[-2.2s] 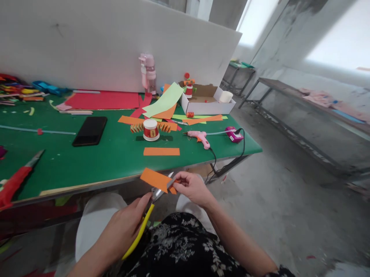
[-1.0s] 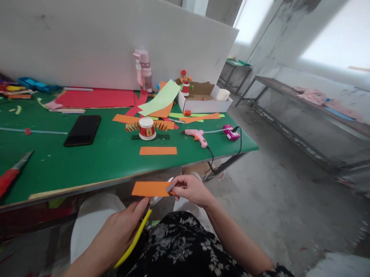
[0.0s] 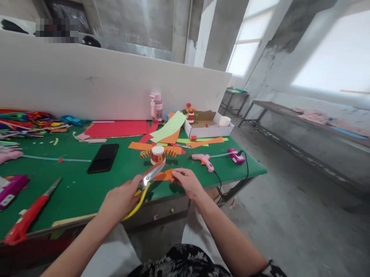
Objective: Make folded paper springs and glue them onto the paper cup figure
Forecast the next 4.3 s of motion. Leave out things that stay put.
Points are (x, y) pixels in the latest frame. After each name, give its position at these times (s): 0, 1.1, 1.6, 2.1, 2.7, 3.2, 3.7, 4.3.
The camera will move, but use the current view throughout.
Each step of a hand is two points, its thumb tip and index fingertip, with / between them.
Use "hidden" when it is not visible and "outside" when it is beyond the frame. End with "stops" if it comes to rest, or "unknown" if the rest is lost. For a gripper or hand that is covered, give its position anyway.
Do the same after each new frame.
scissors with red and yellow handles: (144, 183) (133, 189) stops
orange paper strip: (162, 176) (152, 175) stops
small orange paper cutout: (173, 175) (180, 155) (176, 156) (213, 168) (187, 173) (183, 175) (182, 174) (180, 172)
pink hot glue gun: (203, 159) (203, 159) (203, 159) (203, 159) (203, 159) (204, 154) (212, 157) (204, 171)
left hand: (138, 191)/(142, 184) (140, 186)/(141, 181) (137, 187)/(138, 182) (177, 185)/(180, 183) (189, 171)/(184, 174) (184, 172)/(181, 175) (182, 173)/(179, 173) (182, 170)/(178, 170)
right hand: (169, 172)/(170, 176) (180, 155)/(177, 159) (177, 156)/(174, 156) (212, 168)/(210, 167) (207, 169)/(207, 163) (205, 162)/(207, 160) (215, 160)/(206, 162) (206, 178)/(202, 182)

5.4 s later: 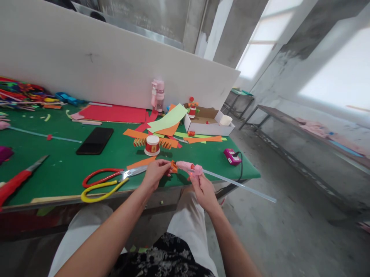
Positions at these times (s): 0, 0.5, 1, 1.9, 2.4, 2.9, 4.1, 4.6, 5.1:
small orange paper cutout: (173, 166) (173, 167) (174, 166) (172, 163) (174, 155) (181, 151) (174, 145) stops
pink hot glue gun: (191, 168) (191, 169) (192, 168) (202, 157) stops
left hand: (176, 163)/(172, 164) (176, 163)/(172, 165) (176, 163)/(173, 164) (173, 161)/(168, 162) (173, 156)/(167, 156) (172, 150)/(171, 143) (171, 144)/(167, 141) stops
right hand: (192, 176)/(186, 173) (192, 176)/(185, 172) (192, 175)/(186, 170) (204, 157)/(201, 166) (190, 156)/(190, 158) (181, 151)/(179, 153) (172, 147)/(168, 144) stops

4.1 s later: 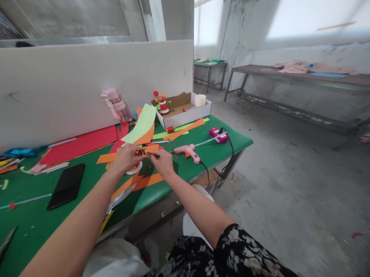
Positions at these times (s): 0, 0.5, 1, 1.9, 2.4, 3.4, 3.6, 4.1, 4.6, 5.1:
left hand: (148, 152)/(145, 150) (148, 155)/(147, 151) (149, 154)/(147, 151) (148, 155)/(147, 148) (108, 157)/(110, 155) (87, 215)/(99, 209) (77, 226)/(91, 216) (37, 276)/(51, 254) (89, 231)/(100, 214) (77, 238)/(101, 209)
right hand: (151, 154)/(147, 152) (150, 155)/(146, 154) (150, 156)/(146, 155) (158, 158)/(153, 150) (155, 174)/(157, 181) (130, 168)/(141, 162) (134, 165)/(141, 160) (177, 161)/(183, 165) (157, 169)/(157, 173) (136, 178)/(130, 176)

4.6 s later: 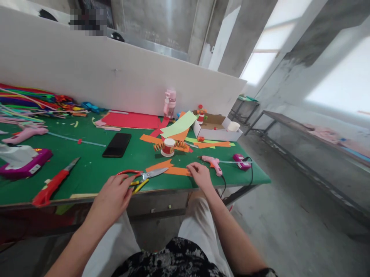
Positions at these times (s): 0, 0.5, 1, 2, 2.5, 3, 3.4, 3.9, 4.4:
scissors with red and yellow handles: (143, 176) (140, 179) (133, 182) (114, 191) (111, 190) (119, 201) (152, 214) (155, 211) (152, 210)
orange paper strip: (158, 165) (158, 165) (156, 167) (143, 203) (141, 190) (166, 176) (160, 179) (156, 183) (154, 183)
left hand: (132, 186)/(139, 178) (118, 188)/(138, 175) unknown
right hand: (189, 166)/(186, 169) (167, 165)/(162, 161) (167, 165)/(164, 161) (156, 198)/(153, 203) (171, 183)/(167, 185) (176, 179)/(179, 180) (172, 184)/(173, 186) (167, 189)/(169, 192) (164, 191)/(165, 192)

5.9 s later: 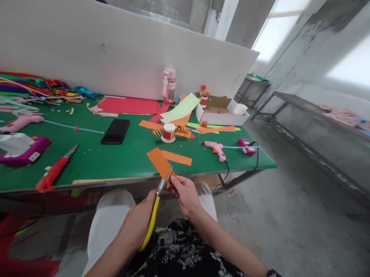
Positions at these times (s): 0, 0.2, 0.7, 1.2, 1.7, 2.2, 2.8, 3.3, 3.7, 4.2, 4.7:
scissors with red and yellow handles: (158, 194) (158, 194) (153, 199) (153, 200) (151, 202) (148, 196) (127, 158) (116, 163) (118, 159) stops
orange paper strip: (160, 163) (160, 163) (158, 174) (154, 184) (153, 186) (151, 180) (146, 156) stops
small orange paper cutout: hidden hidden hidden (173, 191) (173, 193) (173, 186) (175, 156) (174, 161) (162, 161) (148, 151) (144, 150)
left hand: (152, 210)/(158, 199) (152, 211)/(158, 202) (144, 210)/(151, 194) (142, 212)/(152, 197) (136, 212)/(149, 199) (132, 203)/(145, 197) (122, 161)/(127, 158) (115, 163)/(114, 157) (164, 162)/(157, 158) (149, 150)/(147, 148) (141, 149)/(142, 148)
right hand: (169, 175)/(167, 183) (170, 176)/(167, 182) (173, 175)/(171, 178) (169, 185)/(169, 188) (169, 188)/(168, 190) (169, 182)/(167, 184) (175, 154)/(177, 158) (176, 160)/(178, 162) (166, 161)/(166, 163) (228, 149)/(225, 150) (215, 167)/(214, 170)

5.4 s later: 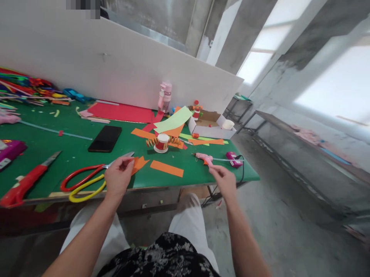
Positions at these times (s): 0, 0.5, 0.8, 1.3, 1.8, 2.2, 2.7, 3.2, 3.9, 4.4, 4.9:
small orange paper cutout: (136, 162) (135, 161) (135, 160) (138, 159) (139, 161) (140, 161) (139, 162) (139, 162) (139, 162) (139, 162) (146, 158)
pink hot glue gun: (206, 158) (205, 158) (206, 148) (170, 152) (163, 156) (158, 158) (157, 158) (158, 159) (158, 158) (168, 154) (197, 157)
left hand: (133, 160)/(133, 159) (134, 160)/(133, 158) (134, 158)/(133, 159) (137, 157)/(136, 159) (139, 159)/(138, 160) (139, 159)/(138, 162) (139, 160)/(138, 162) (139, 160)/(138, 162) (139, 161)/(139, 162) (139, 159)/(137, 161) (146, 157)/(142, 160)
right hand: (210, 169)/(207, 168) (208, 167)/(212, 167) (206, 157)/(207, 158) (168, 166)/(169, 158) (165, 167)/(162, 161) (162, 168)/(161, 167) (161, 169)/(158, 166) (162, 169)/(159, 166) (162, 169)/(160, 167) (169, 162)/(169, 164) (197, 168)/(200, 170)

